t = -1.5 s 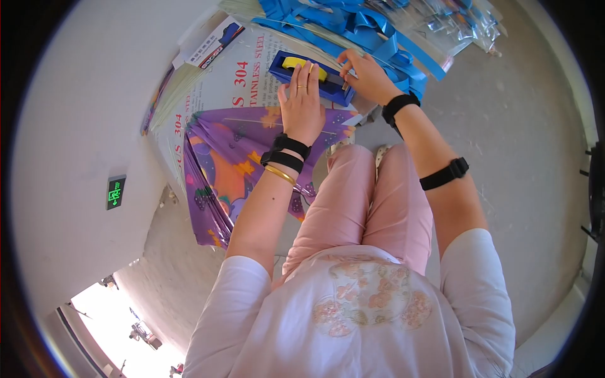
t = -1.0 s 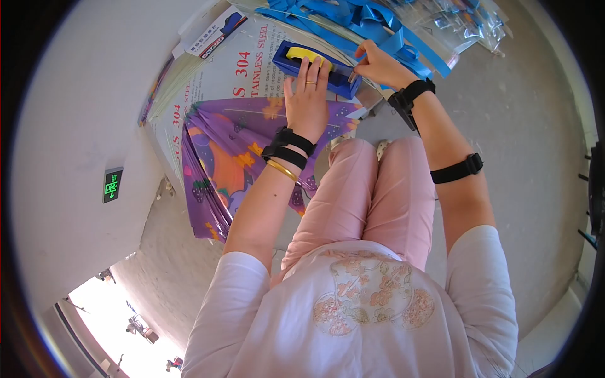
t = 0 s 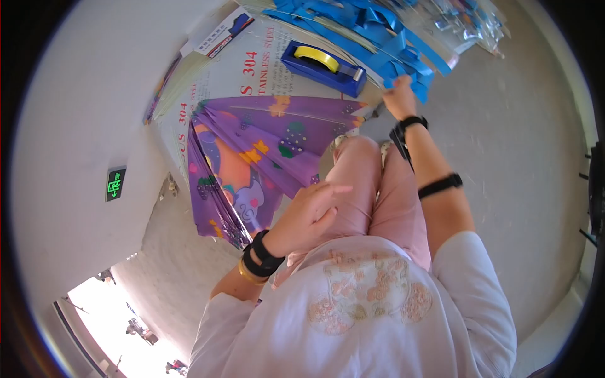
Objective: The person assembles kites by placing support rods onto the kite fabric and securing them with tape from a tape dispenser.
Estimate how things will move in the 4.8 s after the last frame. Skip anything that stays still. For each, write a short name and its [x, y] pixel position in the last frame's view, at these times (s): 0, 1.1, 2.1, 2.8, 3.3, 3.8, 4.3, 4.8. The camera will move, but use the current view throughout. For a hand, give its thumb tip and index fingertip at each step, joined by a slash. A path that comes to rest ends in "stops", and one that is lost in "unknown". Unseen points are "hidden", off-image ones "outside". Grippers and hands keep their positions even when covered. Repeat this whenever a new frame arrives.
short piece of clear tape: hidden [253, 126] [262, 109] [262, 109] [262, 112] hidden hidden hidden
left hand: [332, 211]/[347, 191] [252, 124]/[255, 125] [261, 111]/[259, 111] [262, 108]/[256, 114] [263, 113]/[251, 116] [259, 116]/[259, 110] [275, 132]/[282, 113] [277, 132]/[285, 110]
right hand: [389, 88]/[398, 79] [268, 139]/[273, 126] [314, 149]/[315, 139] [319, 149]/[321, 140] [321, 151]/[322, 142] [299, 132]/[295, 123] [290, 132]/[290, 119] [291, 129]/[289, 118]

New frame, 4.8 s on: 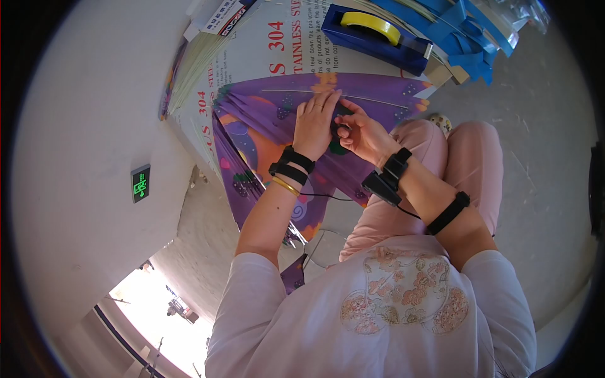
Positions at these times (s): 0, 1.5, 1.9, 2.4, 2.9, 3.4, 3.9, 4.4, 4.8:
purple patterned kite fabric: [287, 136] [297, 137] [297, 135] [295, 134] [267, 146] stops
thin white support rod: hidden hidden hidden hidden hidden hidden outside outside [464, 262]
left hand: [327, 119]/[336, 93] [328, 196]/[321, 181] [328, 197]/[317, 184] [346, 186]/[329, 158] [348, 170]/[338, 144] [307, 21]/[307, 18] [304, 19]/[304, 17] [293, 77]/[288, 62] [270, 308]/[264, 291]
right hand: [346, 117]/[340, 101] [403, 107]/[403, 98] [358, 190]/[364, 184] [428, 152]/[429, 144] [422, 32]/[419, 31] [401, 31]/[403, 27] [406, 24]/[403, 23] [469, 31]/[458, 20] [545, 238]/[542, 239]

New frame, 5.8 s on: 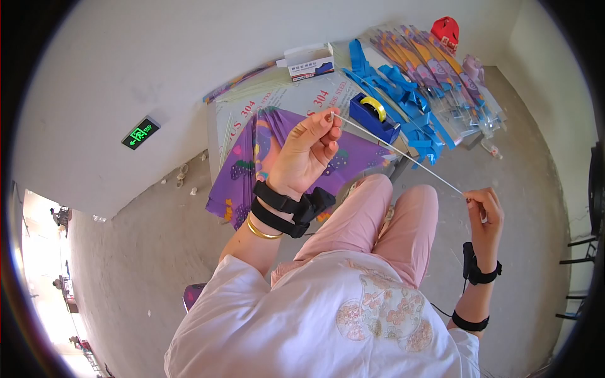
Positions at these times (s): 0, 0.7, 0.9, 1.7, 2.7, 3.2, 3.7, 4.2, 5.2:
thin white support rod: [402, 153] [408, 157] [409, 157] [418, 164] [366, 158] [342, 147] [336, 143] [335, 145] [336, 136]
left hand: [320, 119]/[333, 111] [325, 125]/[336, 113] [327, 125]/[339, 113] [337, 129]/[326, 96] [322, 140]/[324, 140] [323, 145]/[325, 146] [327, 141]/[329, 143] [309, 150]/[312, 141] [330, 148]/[330, 132]
right hand: [472, 202]/[467, 198] [478, 206]/[473, 202] [478, 206]/[473, 202] [498, 211]/[492, 209] [420, 185]/[416, 184] [392, 168]/[387, 168] [380, 165]/[381, 164] [375, 163]/[376, 164] [373, 153]/[372, 153]

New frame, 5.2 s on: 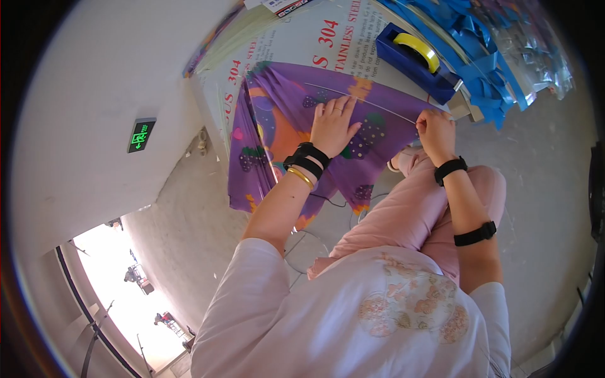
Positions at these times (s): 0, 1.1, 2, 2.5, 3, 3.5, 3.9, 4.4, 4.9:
left hand: [358, 124]/[353, 98] [357, 111]/[356, 97] [357, 112]/[355, 98] [350, 115]/[340, 92] unknown
right hand: [422, 123]/[421, 124] [414, 123]/[413, 124] [415, 123]/[413, 124] [415, 122]/[413, 123] [416, 121]/[414, 122] [436, 123]/[435, 122] [434, 141]/[445, 129] [432, 132]/[446, 117] [433, 131]/[446, 119]

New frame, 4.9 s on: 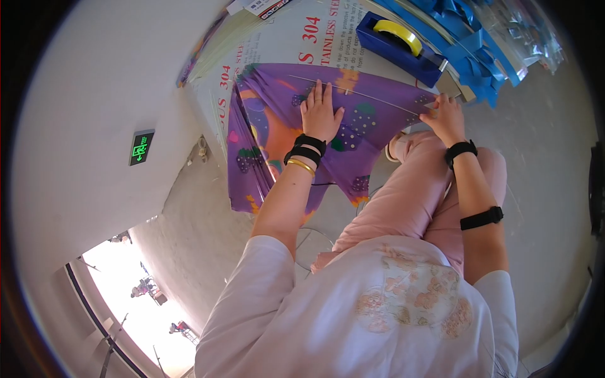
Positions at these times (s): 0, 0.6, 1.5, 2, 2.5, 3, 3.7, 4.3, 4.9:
long strip of clear tape: hidden hidden hidden [435, 55] [498, 101] [507, 120] [511, 128] [518, 142] [381, 150]
right hand: [424, 115]/[437, 102] [424, 115]/[437, 103] [455, 65]/[451, 60] [442, 54]/[443, 55] [542, 147]/[543, 150] [555, 180]/[556, 183] [549, 181]/[549, 184] [553, 200]/[554, 201] [474, 186]/[472, 184]

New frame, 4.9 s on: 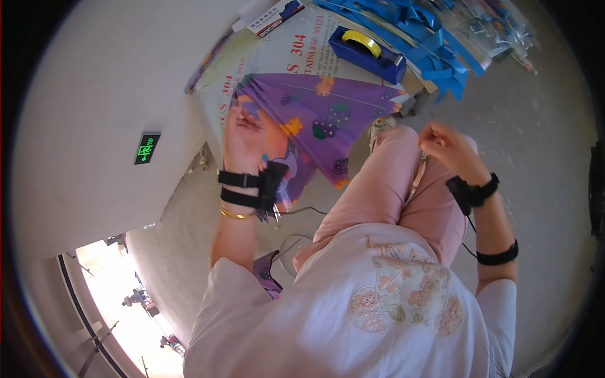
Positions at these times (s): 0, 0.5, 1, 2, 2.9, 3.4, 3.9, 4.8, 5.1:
long strip of clear tape: [331, 115] [330, 92] [335, 95] [337, 94] [337, 96] [337, 96] [337, 96] [339, 92] [331, 92]
left hand: [235, 107]/[238, 107] [265, 81]/[264, 81] [279, 83]/[278, 83] [284, 86]/[281, 88] [286, 88]/[283, 90] [286, 88]/[284, 90] [286, 90]/[279, 94] unknown
right hand: [423, 145]/[422, 144] [392, 110]/[392, 107] [389, 105]/[393, 101] [390, 103]/[391, 100] [390, 103]/[391, 100] [390, 104]/[391, 100] [390, 103]/[391, 100] [399, 106]/[403, 103] [439, 101]/[444, 103]

